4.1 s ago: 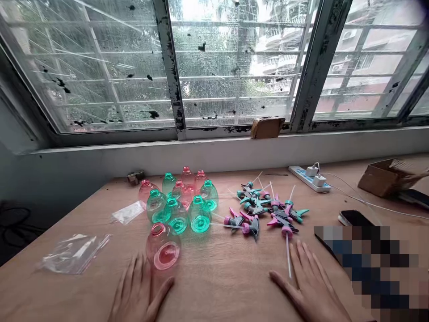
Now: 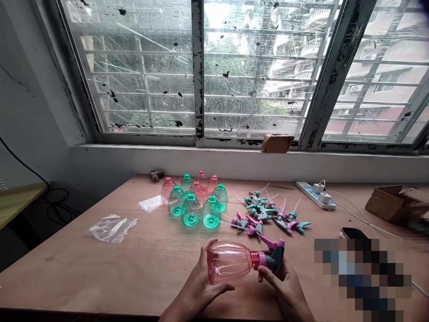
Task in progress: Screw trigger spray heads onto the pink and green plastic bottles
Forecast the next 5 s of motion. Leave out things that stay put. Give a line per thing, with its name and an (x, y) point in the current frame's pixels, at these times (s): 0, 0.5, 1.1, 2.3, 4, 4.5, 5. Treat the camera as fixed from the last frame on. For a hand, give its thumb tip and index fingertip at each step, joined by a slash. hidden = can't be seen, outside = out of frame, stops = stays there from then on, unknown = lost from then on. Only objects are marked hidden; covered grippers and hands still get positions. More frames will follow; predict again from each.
pink and gray trigger spray head: (274, 257) (273, 262) (276, 265) (279, 264) hidden hidden (278, 263)
left hand: (231, 286)/(218, 239) (231, 287)/(215, 235) (228, 277)/(213, 233) (226, 275)/(216, 235) (218, 263)/(217, 236) (218, 271)/(216, 238) (219, 274)/(218, 243)
right hand: (260, 261)/(261, 251) (258, 270)/(257, 258) (259, 268)/(257, 257) (263, 264)/(260, 257) unknown

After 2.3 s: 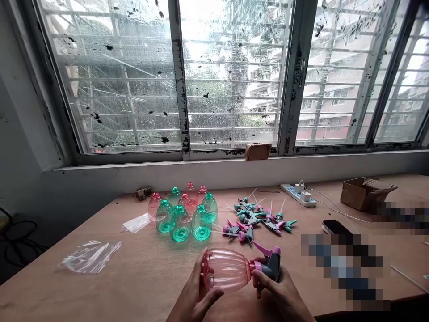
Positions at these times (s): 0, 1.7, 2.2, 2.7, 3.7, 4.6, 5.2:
pink translucent plastic bottle: (227, 270) (228, 276) stops
left hand: (219, 287)/(207, 247) (212, 278)/(210, 250) (211, 287)/(208, 252) (212, 287)/(210, 256) (217, 284)/(210, 252) (221, 290)/(209, 251) (230, 314)/(209, 250)

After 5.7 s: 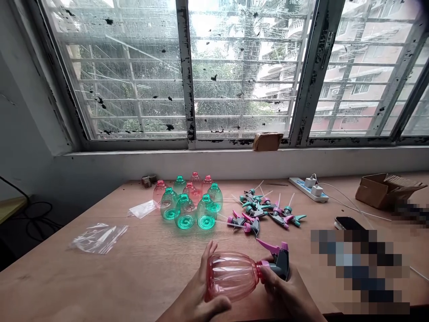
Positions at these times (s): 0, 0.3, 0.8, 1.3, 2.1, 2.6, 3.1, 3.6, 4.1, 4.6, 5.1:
left hand: (227, 299)/(211, 242) (234, 316)/(210, 240) (232, 313)/(210, 241) (229, 305)/(209, 240) (233, 306)/(213, 241) (233, 305)/(212, 241) (228, 295)/(213, 241) (225, 286)/(213, 242) (224, 281)/(213, 241) (226, 284)/(212, 240) (219, 272)/(211, 240)

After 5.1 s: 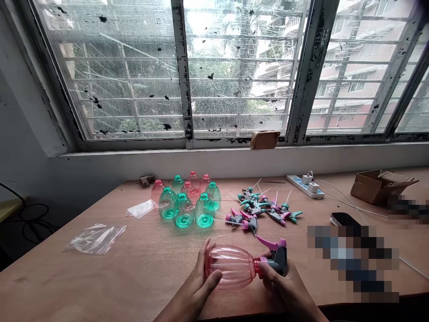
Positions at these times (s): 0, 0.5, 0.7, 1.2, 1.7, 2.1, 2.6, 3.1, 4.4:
left hand: (217, 269)/(209, 238) (223, 282)/(211, 239) (232, 305)/(211, 238) (230, 299)/(212, 239) (225, 284)/(209, 237) (227, 291)/(211, 238) (221, 278)/(211, 239) (226, 291)/(213, 241) (222, 287)/(209, 239)

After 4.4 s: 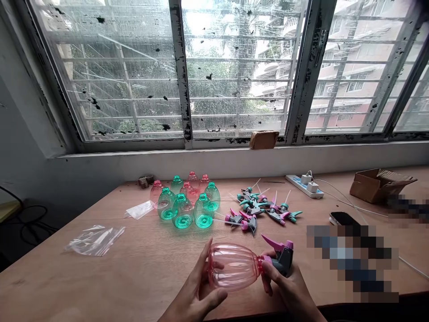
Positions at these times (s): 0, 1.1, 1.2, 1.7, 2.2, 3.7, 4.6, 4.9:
left hand: (220, 288)/(208, 240) (224, 295)/(215, 242) (226, 299)/(214, 241) (222, 287)/(207, 238) (222, 288)/(212, 242) (217, 277)/(211, 241) (220, 283)/(210, 240) (225, 292)/(211, 239)

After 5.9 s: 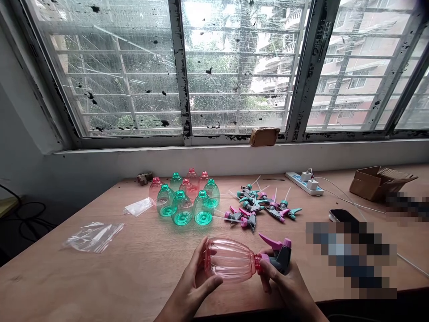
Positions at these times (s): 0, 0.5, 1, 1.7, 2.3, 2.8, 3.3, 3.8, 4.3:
left hand: (217, 275)/(210, 237) (217, 277)/(211, 239) (221, 285)/(212, 238) (219, 282)/(210, 237) (224, 289)/(213, 239) (223, 286)/(213, 239) (222, 288)/(210, 238) (224, 285)/(213, 238) (222, 283)/(211, 237)

